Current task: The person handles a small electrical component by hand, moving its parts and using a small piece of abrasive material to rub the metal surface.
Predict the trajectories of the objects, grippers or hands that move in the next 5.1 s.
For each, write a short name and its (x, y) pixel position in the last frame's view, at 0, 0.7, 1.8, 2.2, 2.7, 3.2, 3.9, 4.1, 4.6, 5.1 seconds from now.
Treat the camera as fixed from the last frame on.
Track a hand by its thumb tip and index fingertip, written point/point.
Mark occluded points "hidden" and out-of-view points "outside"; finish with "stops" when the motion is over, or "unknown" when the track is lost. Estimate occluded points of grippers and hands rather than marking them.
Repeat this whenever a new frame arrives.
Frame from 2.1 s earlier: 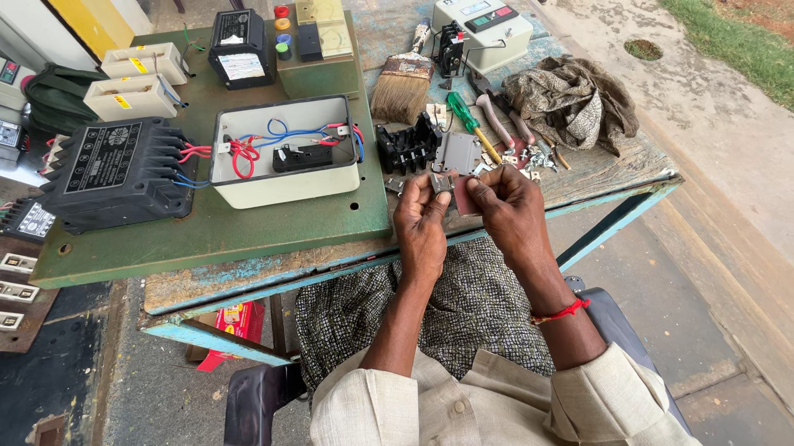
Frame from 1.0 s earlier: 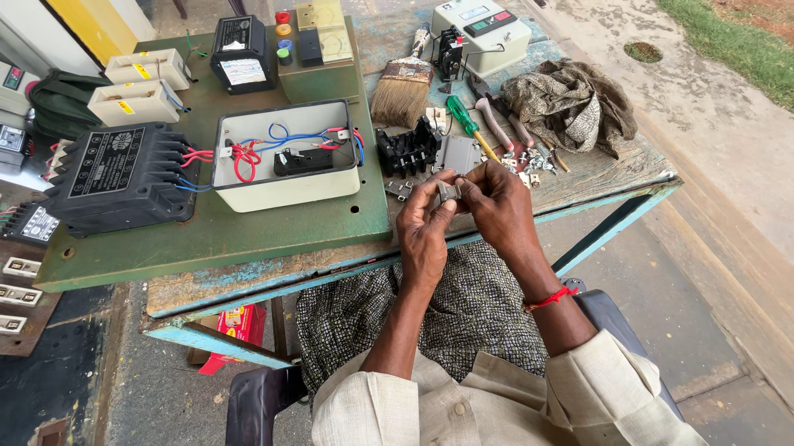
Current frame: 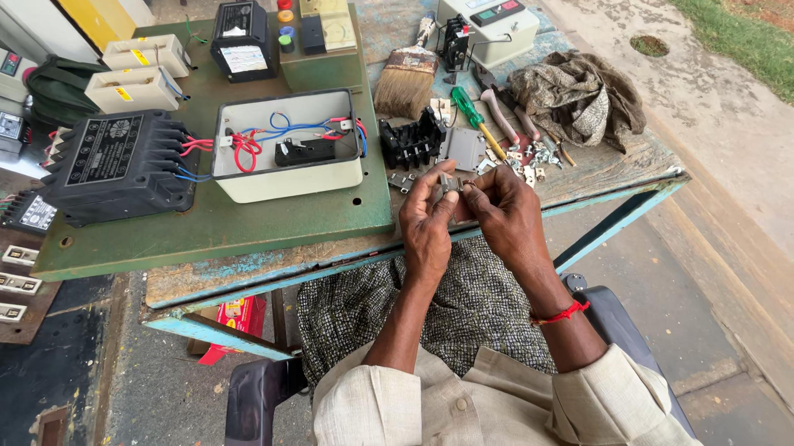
small grey metal E-shaped core: (449, 185) (438, 187) (432, 204) (431, 197) (423, 200) (419, 199) (418, 198) (420, 196) (410, 200) (413, 195)
small reddish-brown sandpaper piece: (463, 207) (470, 190) (457, 208) (456, 213) (446, 218) (443, 211) (441, 209) (442, 206) (430, 225) (435, 217)
left hand: (455, 194)/(451, 164) (429, 186)/(431, 172) (406, 180)/(435, 174) (407, 175)/(420, 172) (407, 173)/(416, 182) (410, 178)/(408, 182) (408, 178)/(406, 180) (405, 179)/(403, 183) (397, 176)/(395, 178) (403, 177)/(398, 177)
right hand: (469, 186)/(473, 195) (484, 177)/(483, 189) (465, 194)/(471, 205) (466, 198)/(463, 206) (451, 206)/(449, 212) (447, 196)/(447, 207) (443, 195)/(444, 203) (444, 192)/(445, 202) (434, 209)/(440, 220) (439, 198)/(437, 205)

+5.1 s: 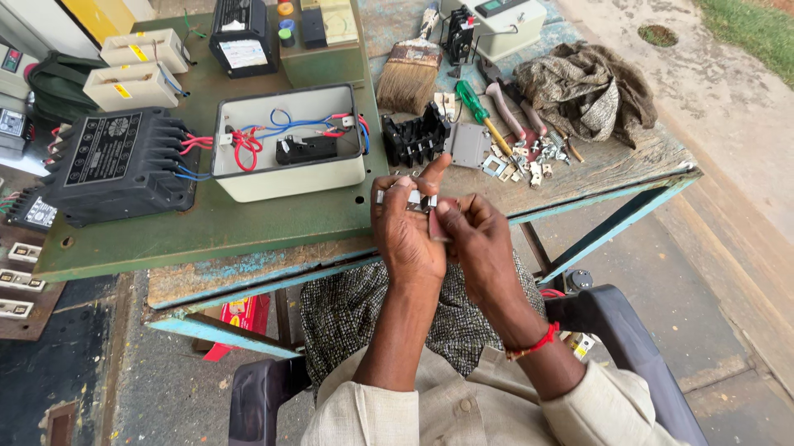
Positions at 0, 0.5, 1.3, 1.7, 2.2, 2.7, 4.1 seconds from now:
right hand: (444, 202)/(441, 209) (452, 192)/(451, 203) (446, 200)/(445, 210) (452, 191)/(452, 203) (447, 209)/(446, 219) (457, 197)/(449, 204) (464, 203)/(454, 212)

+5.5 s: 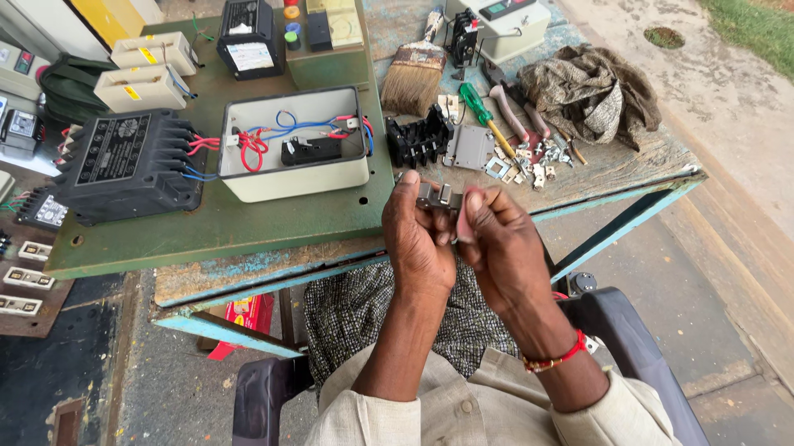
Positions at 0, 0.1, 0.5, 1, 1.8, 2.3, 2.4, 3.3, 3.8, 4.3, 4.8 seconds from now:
small grey metal E-shaped core: (438, 197) (437, 196) (442, 197) (438, 196) (444, 216) stops
small reddish-brown sandpaper piece: (465, 217) (462, 218) (470, 206) (463, 215) (511, 205) (458, 216) stops
left hand: (404, 178)/(424, 192) (404, 177)/(425, 192) (407, 180)/(427, 193) (402, 177)/(423, 192) (413, 172)/(428, 197) (429, 176)/(438, 181) (426, 177)/(440, 181) (433, 175)/(442, 189) (436, 176)/(443, 191) (432, 176)/(439, 192) (431, 173)/(435, 186)
right hand: (478, 193)/(470, 210) (475, 196)/(468, 214) (482, 187)/(471, 198) (476, 196)/(469, 214) (514, 194)/(514, 182) (455, 226)/(454, 221) (455, 227)/(455, 220) (453, 227)/(465, 220) (452, 225)/(466, 220) (450, 227)/(459, 221) (445, 227)/(459, 219)

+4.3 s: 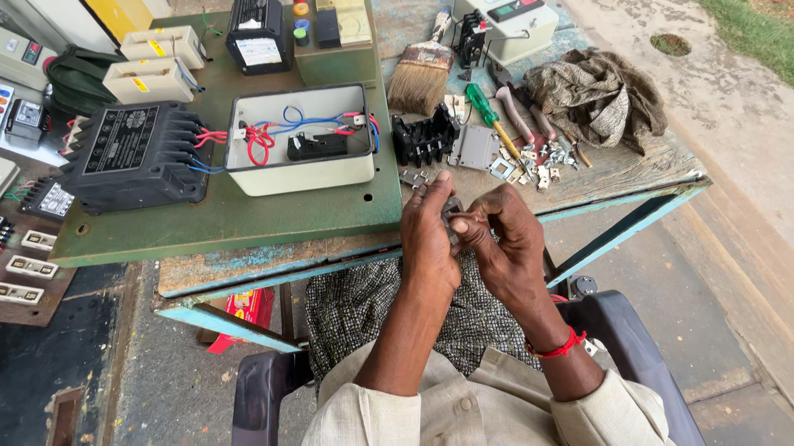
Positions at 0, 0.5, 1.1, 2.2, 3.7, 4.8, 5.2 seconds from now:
small grey metal E-shaped core: (450, 217) (450, 216) (448, 215) (448, 214) (438, 216) (436, 218) (435, 211)
left hand: (441, 172)/(447, 189) (439, 170)/(443, 182) (436, 168)/(441, 184) (437, 169)/(443, 184) (413, 168)/(429, 185) (413, 169)/(425, 186) (412, 165)/(423, 184)

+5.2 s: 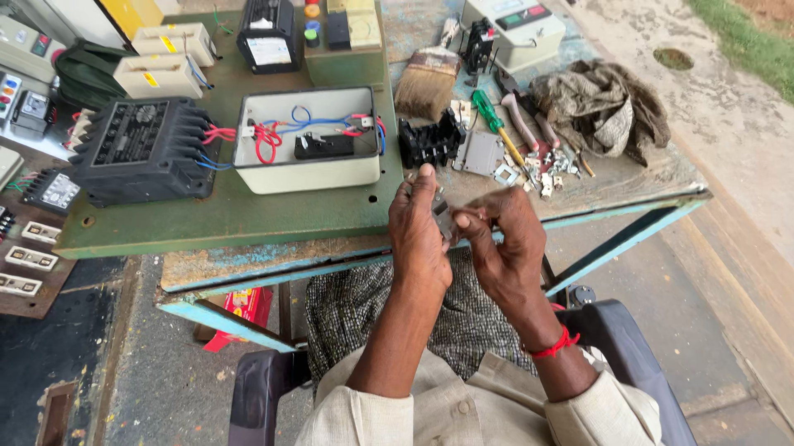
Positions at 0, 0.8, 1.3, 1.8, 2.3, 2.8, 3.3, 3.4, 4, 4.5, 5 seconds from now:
small grey metal E-shaped core: (442, 214) (439, 220) (458, 184) (466, 193) (461, 202) (455, 198) (454, 196) (455, 196) (455, 198) (457, 191) (462, 197)
small reddish-brown sandpaper piece: (469, 212) (468, 231) (507, 207) (495, 203) (479, 191) (469, 204) (463, 211) (464, 215) (464, 217) (483, 211) (475, 211)
left hand: (421, 169)/(431, 188) (417, 180)/(430, 182) (464, 190)/(464, 175) (478, 198)/(485, 177) (464, 203)/(476, 182) (456, 205)/(467, 186) (466, 198)/(466, 183) (457, 204)/(465, 183) (456, 206)/(463, 185) (468, 198)/(463, 180) (464, 202)/(470, 183)
right hand: (457, 220)/(468, 214) (463, 219)/(459, 223) (497, 204)/(501, 200) (495, 191)/(491, 192) (474, 184)/(488, 183) (470, 191)/(477, 198) (469, 197)/(478, 202) (470, 197)/(480, 205) (467, 198)/(478, 204) (497, 194)/(500, 198) (479, 194)/(485, 199)

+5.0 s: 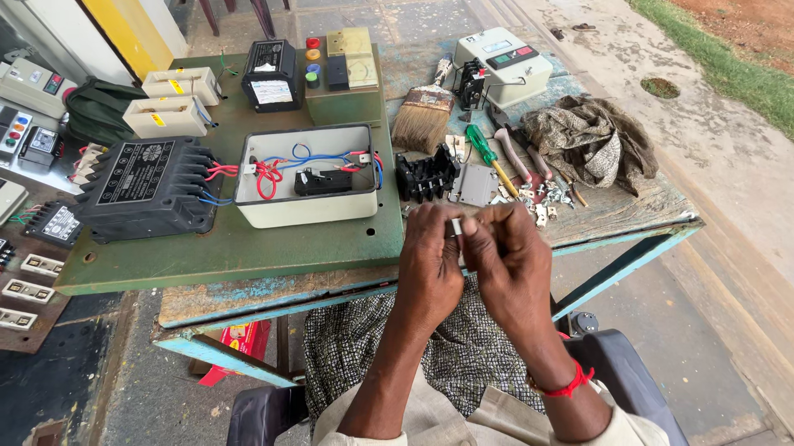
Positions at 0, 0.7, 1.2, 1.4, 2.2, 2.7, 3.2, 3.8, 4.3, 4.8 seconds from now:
small reddish-brown sandpaper piece: (466, 240) (483, 244) (478, 234) (475, 237) (475, 233) (474, 229) (472, 243) (477, 231) (469, 244) (472, 228)
right hand: (470, 224)/(476, 229) (494, 223)/(499, 229) (487, 215)/(491, 219) (481, 215)/(486, 218) (478, 216)/(489, 219) (476, 212)/(488, 215) (474, 226)/(485, 226) (479, 213)/(489, 217) (471, 225)/(482, 226) (475, 214)/(483, 217)

